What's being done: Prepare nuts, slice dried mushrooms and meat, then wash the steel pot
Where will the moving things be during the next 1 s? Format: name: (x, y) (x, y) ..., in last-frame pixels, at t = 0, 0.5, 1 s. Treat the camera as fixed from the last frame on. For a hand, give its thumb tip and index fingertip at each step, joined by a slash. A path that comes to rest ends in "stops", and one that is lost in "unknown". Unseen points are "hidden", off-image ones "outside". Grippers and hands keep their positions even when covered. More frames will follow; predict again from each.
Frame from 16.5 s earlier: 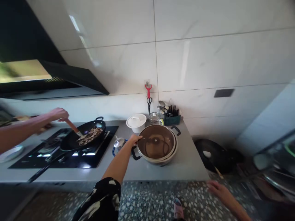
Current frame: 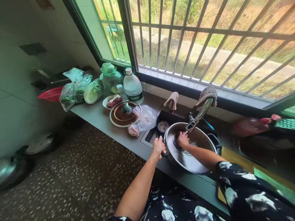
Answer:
small dark scrubbing cloth: (177, 143) (172, 149) (192, 134)
right hand: (179, 137)/(178, 134) (172, 144)/(168, 140) (193, 130)/(193, 126)

